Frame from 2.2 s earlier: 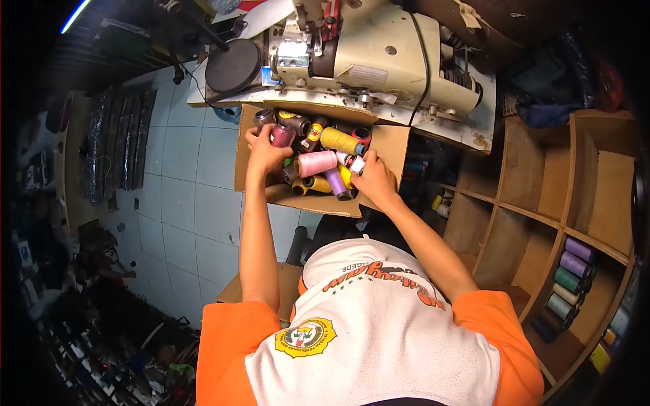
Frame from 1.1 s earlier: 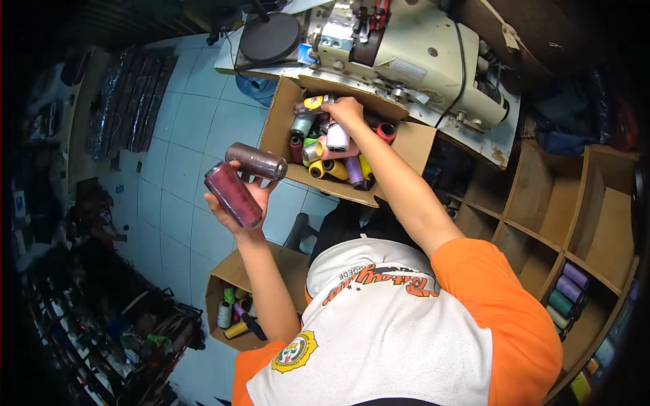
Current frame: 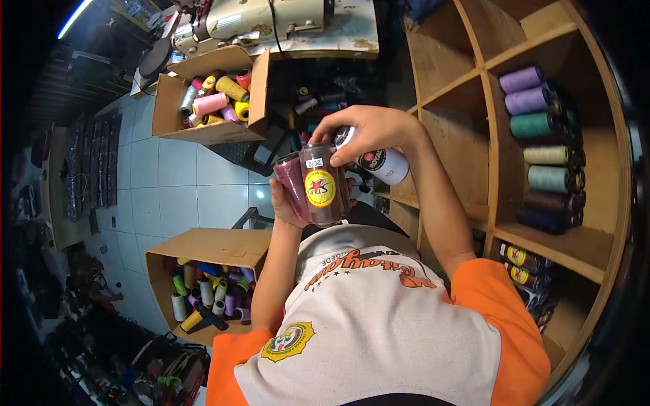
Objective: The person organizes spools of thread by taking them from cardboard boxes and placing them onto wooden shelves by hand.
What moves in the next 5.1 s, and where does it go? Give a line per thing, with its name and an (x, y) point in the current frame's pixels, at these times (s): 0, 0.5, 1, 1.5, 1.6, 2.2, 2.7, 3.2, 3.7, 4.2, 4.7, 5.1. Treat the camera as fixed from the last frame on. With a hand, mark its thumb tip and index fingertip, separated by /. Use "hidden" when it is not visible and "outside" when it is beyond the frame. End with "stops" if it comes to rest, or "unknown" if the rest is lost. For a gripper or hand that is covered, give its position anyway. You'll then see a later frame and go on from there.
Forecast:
white thread spool: (374, 157) (383, 231) (455, 247) (472, 216) (472, 215) (473, 223) stops
maroon thread spool: (294, 188) (301, 250) (313, 294) (315, 300) (315, 301) (334, 288) (321, 292) (322, 293) (333, 283) (336, 285) (334, 294) (327, 290)
brown thread spool with yellow label: (219, 162) (354, 299) (351, 324) hidden hidden hidden (346, 317) (345, 317) (362, 307) (372, 306) (470, 251) (470, 250)
brown thread spool with yellow label: (321, 185) (326, 263) (336, 304) (338, 307) (338, 308) (359, 297) (463, 244) (473, 233) (469, 248) stops
left hand: (267, 178)/(323, 145) (277, 252)/(327, 209) (301, 293)/(334, 259) (302, 302)/(332, 265) (303, 303)/(333, 265) (330, 293)/(338, 251) (314, 293)/(321, 258) (312, 293)/(322, 260) (325, 279)/(341, 257) (336, 281)/(354, 266) (341, 291)/(347, 278) (335, 287)/(339, 275)
right hand: (336, 166)/(319, 147) (391, 216)/(392, 193) (457, 241)/(465, 239) (472, 214)/(491, 214) (475, 211)/(489, 212) (352, 307)/(366, 285) (461, 237)/(474, 240) (472, 229)/(483, 232) (363, 293)/(370, 276) (380, 295)/(382, 280) (471, 247)/(482, 246) (469, 248)/(483, 247)

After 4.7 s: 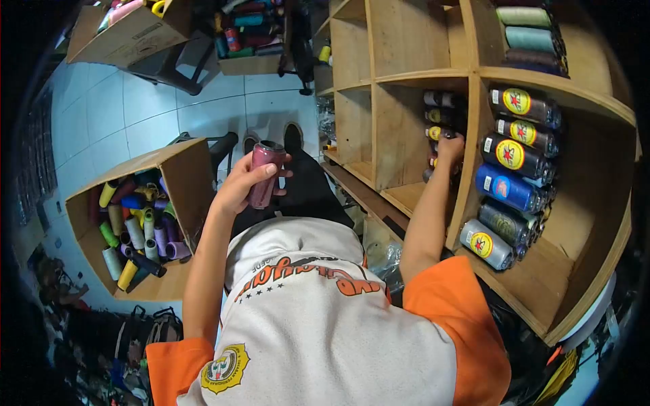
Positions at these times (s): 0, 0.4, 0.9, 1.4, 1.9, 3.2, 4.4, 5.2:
maroon thread spool: (264, 175) (255, 172) (307, 153) (321, 158) (391, 151) hidden hidden hidden
left hand: (273, 164)/(281, 152) (263, 161)/(271, 151) (311, 177)/(310, 123) (326, 157)/(316, 118) (326, 182)/(313, 111) outside unknown
right hand: (440, 131)/(452, 131) (438, 132)/(454, 132) (321, 154)/(317, 144) (332, 191)/(332, 159) (397, 154)/(404, 150) (321, 37)/(319, 38) outside outside

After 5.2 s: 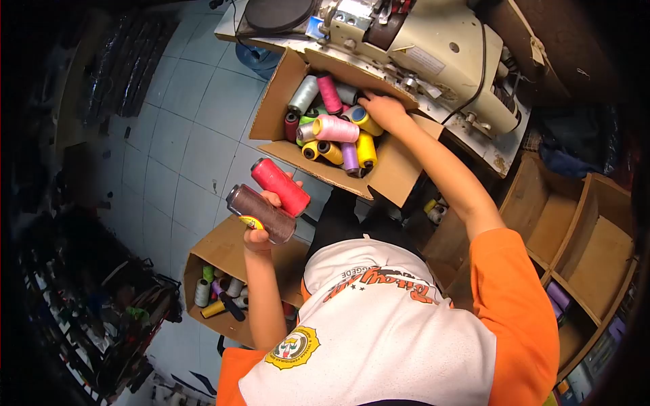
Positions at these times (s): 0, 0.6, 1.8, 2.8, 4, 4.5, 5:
brown thread spool with yellow label: (260, 213) (331, 237) (396, 358) (372, 370) (380, 375) (379, 372) (379, 366)
red thread spool with yellow label: (280, 187) (350, 209) (402, 348) (381, 360) (417, 358) (430, 352) (430, 351)
dark brown thread spool with yellow label: (350, 95) (429, 165) (427, 331) (440, 345) stops
left hand: (262, 237)/(278, 200) (316, 248)/(335, 209) (382, 357)/(393, 340) (360, 369)/(373, 354) (370, 373)/(383, 363) (367, 370)/(382, 358) (368, 366)/(377, 354)
right hand: (369, 105)/(363, 101) (452, 189)/(451, 175) (426, 339)/(436, 339) (436, 344)/(448, 349) (418, 356)/(423, 357) (432, 349)/(435, 352) (434, 350)/(436, 353)

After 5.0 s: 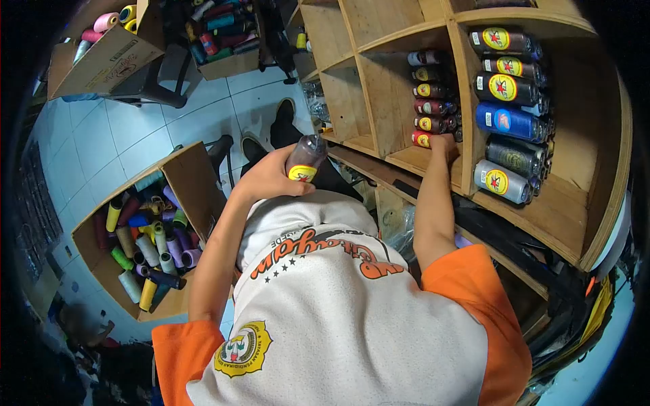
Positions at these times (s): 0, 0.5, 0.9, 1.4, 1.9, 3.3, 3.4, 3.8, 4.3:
brown thread spool with yellow label: (305, 162) (332, 158) (418, 141) (417, 142) hidden hidden hidden hidden hidden
left hand: (309, 191)/(311, 163) (325, 188)/(320, 152) (302, 170)/(286, 126) (279, 152)/(267, 116) (209, 4)/(207, 1) unknown
right hand: (432, 135)/(442, 139) (345, 157)/(339, 143) (420, 134)/(425, 137) (417, 138)/(427, 139) (297, 29)/(309, 29) (249, 34)/(256, 36) (264, 40)/(268, 42) (257, 34)/(260, 33) (263, 45)/(265, 45)

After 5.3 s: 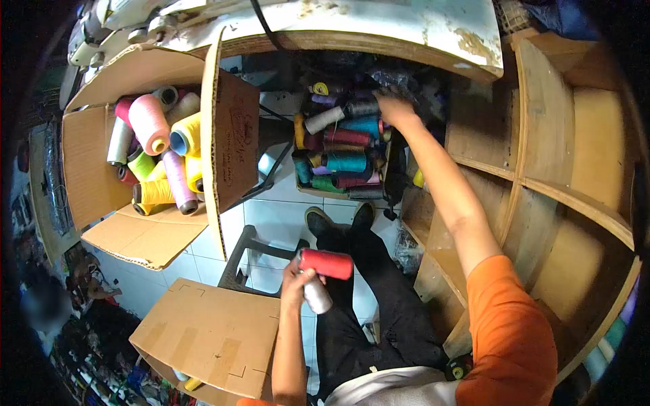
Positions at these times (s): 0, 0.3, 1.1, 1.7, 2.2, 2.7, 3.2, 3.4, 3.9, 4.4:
silver-gray thread spool with yellow label: (316, 293) (325, 308) outside outside outside outside outside outside outside outside
red thread spool with blue label: (326, 264) (340, 277) outside outside outside outside (397, 405) (422, 391) (482, 354) (480, 356)
dark gray thread spool: (364, 107) (383, 100) outside (444, 390) (471, 359) stops
left hand: (313, 271)/(315, 261) (323, 286)/(328, 268) outside outside outside outside outside/(404, 401) outside/(413, 400) (377, 403)/(377, 385) outside/(391, 391)
right hand: (386, 110)/(373, 91) (401, 110)/(399, 92) outside outside/(461, 400) (468, 373)/(484, 368) (467, 376)/(483, 372) outside/(417, 397) (426, 403)/(439, 387) (484, 358)/(496, 354) (482, 359)/(492, 356)

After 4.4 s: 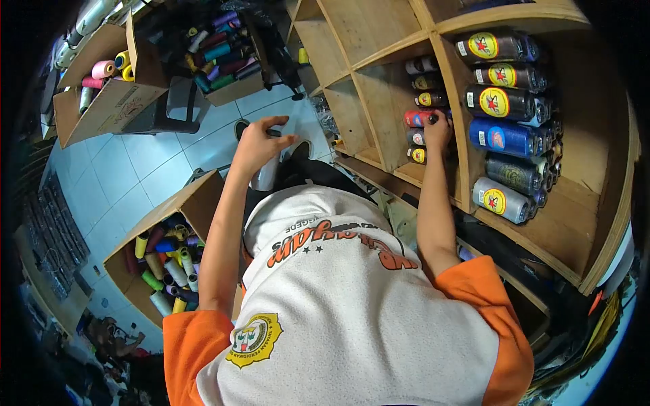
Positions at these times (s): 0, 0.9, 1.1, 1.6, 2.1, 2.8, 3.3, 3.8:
silver-gray thread spool with yellow label: (266, 167) (331, 135) (336, 130) (422, 101) stops
left hand: (294, 138)/(284, 121) (328, 161)/(323, 130) (325, 154)/(321, 111) (288, 155)/(268, 110) (274, 145)/(256, 106) (188, 35)/(188, 35) (189, 31)/(192, 25) (190, 30)/(182, 25)
right hand: (423, 117)/(433, 111) (359, 142)/(348, 115) (356, 136)/(358, 111) (422, 100)/(436, 90) (418, 102)/(432, 91) (257, 39)/(255, 33) (224, 14)/(220, 10) (223, 22)/(223, 19)

